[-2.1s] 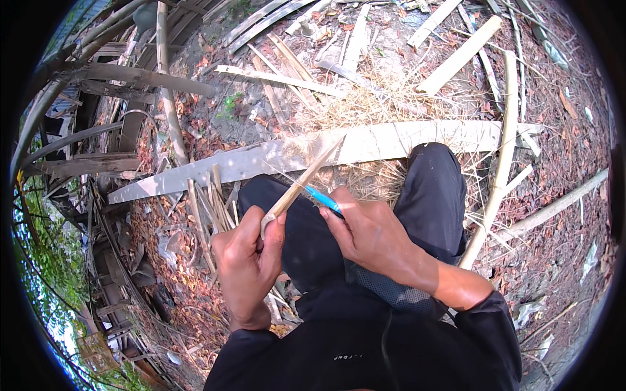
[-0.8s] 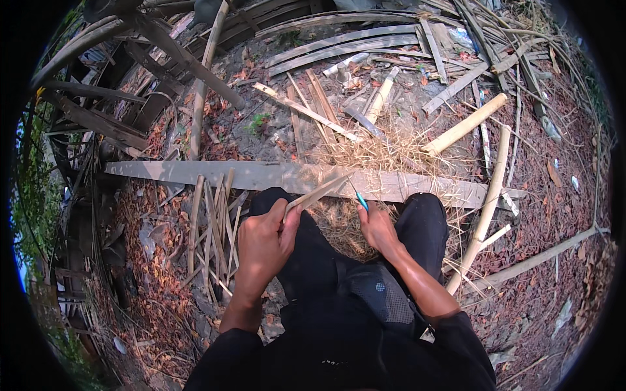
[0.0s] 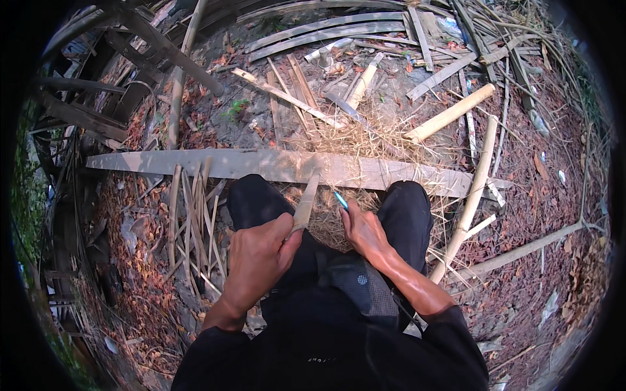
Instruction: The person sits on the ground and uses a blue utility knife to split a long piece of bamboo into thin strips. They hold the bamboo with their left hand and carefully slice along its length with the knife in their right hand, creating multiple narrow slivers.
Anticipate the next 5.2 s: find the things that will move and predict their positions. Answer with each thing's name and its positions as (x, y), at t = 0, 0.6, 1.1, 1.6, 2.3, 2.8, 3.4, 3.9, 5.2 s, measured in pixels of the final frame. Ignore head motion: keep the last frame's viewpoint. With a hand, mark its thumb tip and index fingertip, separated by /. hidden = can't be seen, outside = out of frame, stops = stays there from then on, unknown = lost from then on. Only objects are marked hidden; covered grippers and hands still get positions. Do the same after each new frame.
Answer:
blue utility knife: (339, 199) (334, 189) (331, 192) (339, 184) (321, 174) (345, 144) (327, 185) (315, 191) (351, 196)
flat split bamboo piece: (306, 200) (301, 190) (303, 193) (296, 192) (258, 190) (249, 185) (269, 185) (285, 186) (280, 188)
left hand: (298, 232)/(281, 239) (286, 216)/(271, 227) (292, 207)/(277, 218) (285, 208)/(272, 216) (256, 195)/(248, 205) (247, 194)/(236, 205) (261, 200)/(247, 214) (259, 203)/(253, 215) (248, 208)/(245, 223)
right hand: (338, 216)/(347, 216) (335, 207)/(341, 205) (333, 202)/(339, 200) (337, 199)/(344, 198) (318, 184)/(333, 190) (335, 159)/(349, 175) (323, 202)/(334, 204) (315, 202)/(323, 201) (343, 193)/(351, 197)

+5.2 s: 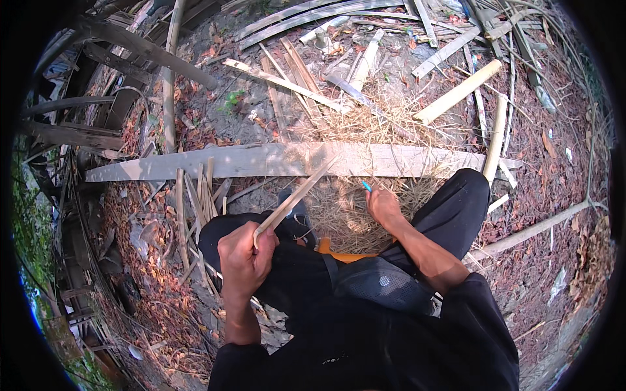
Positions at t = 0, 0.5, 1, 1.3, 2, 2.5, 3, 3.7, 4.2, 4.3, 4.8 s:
blue utility knife: (365, 185) (341, 173) (354, 168) (342, 168) (351, 171) (326, 181) (314, 207) (334, 189) (323, 203) (318, 206) (340, 187)
flat split bamboo piece: (296, 196) (293, 195) (303, 195) (287, 191) (294, 195) (285, 188) (296, 186) (303, 181) stops
left hand: (265, 223)/(263, 238) (269, 219)/(262, 236) (278, 224)/(267, 240) (252, 215)/(253, 232) (260, 231)/(249, 239) (255, 219)/(246, 233) (274, 218)/(258, 232) (285, 212)/(270, 225) (282, 210)/(266, 225) (282, 210)/(266, 227) (286, 215)/(273, 225)
right hand: (357, 182)/(364, 186) (342, 182)/(349, 184) (355, 176)/(361, 180) (344, 177)/(351, 179) (353, 178)/(360, 180) (327, 190)/(334, 190) (322, 216)/(333, 212) (342, 196)/(349, 197) (331, 211)/(338, 210) (331, 212)/(339, 212) (338, 203)/(346, 204)

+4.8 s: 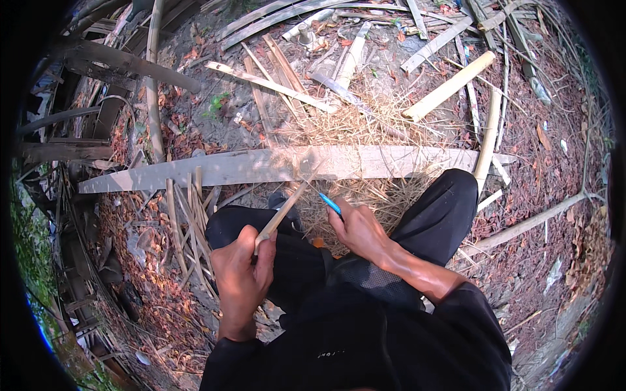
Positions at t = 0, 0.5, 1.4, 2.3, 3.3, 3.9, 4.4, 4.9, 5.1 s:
blue utility knife: (327, 200) (341, 190) (336, 170) hidden (594, 204) (321, 208) (335, 196) (321, 188) (336, 182)
flat split bamboo piece: (287, 207) (296, 209) (289, 211) (272, 213) (276, 212) (285, 211) (296, 214) (289, 207) (289, 212)
left hand: (273, 239)/(261, 251) (280, 241)/(266, 253) (272, 246)/(259, 260) (263, 226)/(254, 244) (267, 228)/(257, 248) (273, 237)/(261, 254) (283, 247)/(271, 252) (270, 236)/(258, 252) (267, 242)/(255, 258)
right hand: (326, 218)/(335, 217) (335, 205)/(341, 205) (337, 176)/(344, 178) outside/(346, 16) unknown

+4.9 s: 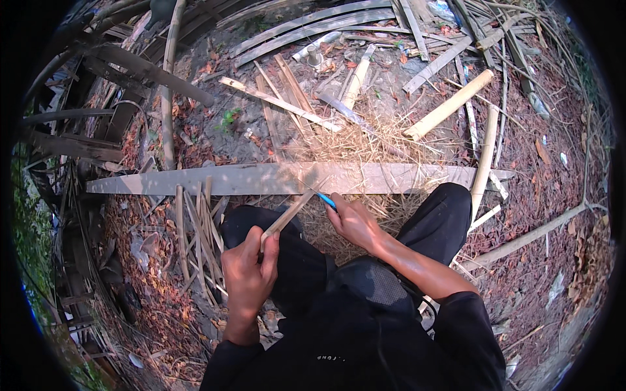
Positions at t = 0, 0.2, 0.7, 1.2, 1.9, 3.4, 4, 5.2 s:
blue utility knife: (324, 198) (338, 195) (336, 193) (342, 188) (333, 184) (329, 189) (343, 179) (322, 186)
flat split bamboo piece: (292, 210) (293, 215) (293, 215) (293, 214) (280, 213) (285, 213) (287, 209) (285, 204)
left hand: (274, 235)/(263, 249) (271, 241)/(259, 255) (273, 244)/(262, 256) (268, 251)/(258, 262) (251, 243)/(246, 261) (262, 246)/(256, 261) (258, 237)/(253, 258) (250, 231)/(263, 251)
right hand: (328, 210)/(334, 206) (342, 204)/(348, 201) (339, 204)/(344, 203) (344, 195)/(349, 194) (331, 195)/(341, 196) (338, 193)/(344, 194) (344, 184)/(350, 186) (323, 193)/(328, 191)

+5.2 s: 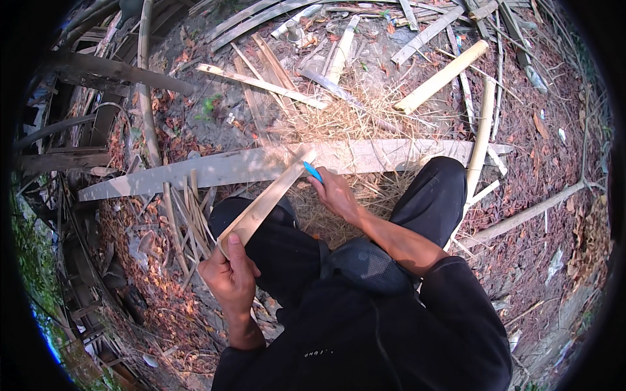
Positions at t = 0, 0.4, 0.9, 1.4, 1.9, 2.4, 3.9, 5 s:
blue utility knife: (310, 170) (310, 167) (318, 167) (330, 164) (289, 225) (329, 191) (334, 196) (332, 175)
flat split bamboo piece: (267, 200) (267, 199) (269, 205) (273, 202) (268, 205) (281, 205) (285, 211) (290, 203)
left hand: (232, 235)/(249, 253) (234, 234)/(247, 251) (239, 236)/(248, 238) (243, 239)/(243, 260) (254, 228)/(244, 251) (268, 233)/(255, 245) (269, 243)/(255, 254) (272, 237)/(260, 251)
right hand: (311, 178)/(317, 175) (316, 174)/(323, 172) (320, 174)/(327, 173) (328, 172)/(337, 174) (298, 235)/(311, 227) (326, 210)/(339, 210) (334, 210)/(346, 209) (333, 184)/(342, 186)

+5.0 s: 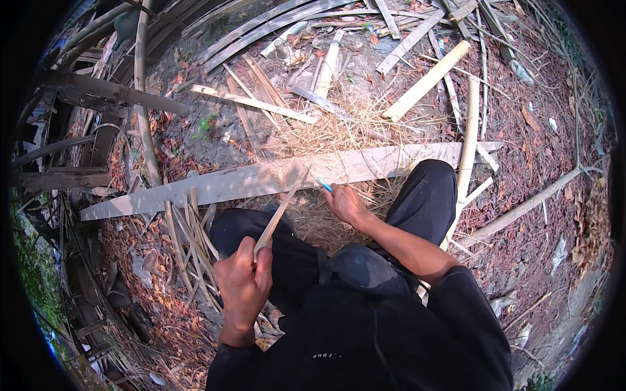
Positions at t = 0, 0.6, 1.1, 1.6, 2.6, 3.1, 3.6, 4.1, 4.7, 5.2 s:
blue utility knife: (325, 186) (284, 214) (283, 222) (276, 226) (306, 186) (300, 186) (297, 181) (291, 198) (319, 179) (282, 213)
flat split bamboo piece: (281, 211) (262, 204) (267, 205) (262, 202) (267, 202) (267, 202) (257, 209) (262, 218) (262, 211) (263, 200)
left hand: (266, 243)/(256, 256) (239, 233)/(237, 253) (245, 231)/(249, 251) (236, 220)/(258, 256) (245, 227)/(252, 225) (239, 226)/(247, 244) (225, 234)/(235, 261) (237, 247)/(244, 253) (240, 238)/(245, 259) (242, 231)/(246, 244)
right hand: (326, 194)/(335, 195) (293, 229)/(300, 219) (294, 239)/(305, 231) (292, 237)/(301, 227) (310, 198)/(318, 195) (304, 198)/(309, 192) (313, 193)/(319, 185) (297, 206)/(306, 203) (321, 190)/(329, 191) (291, 229)/(298, 221)

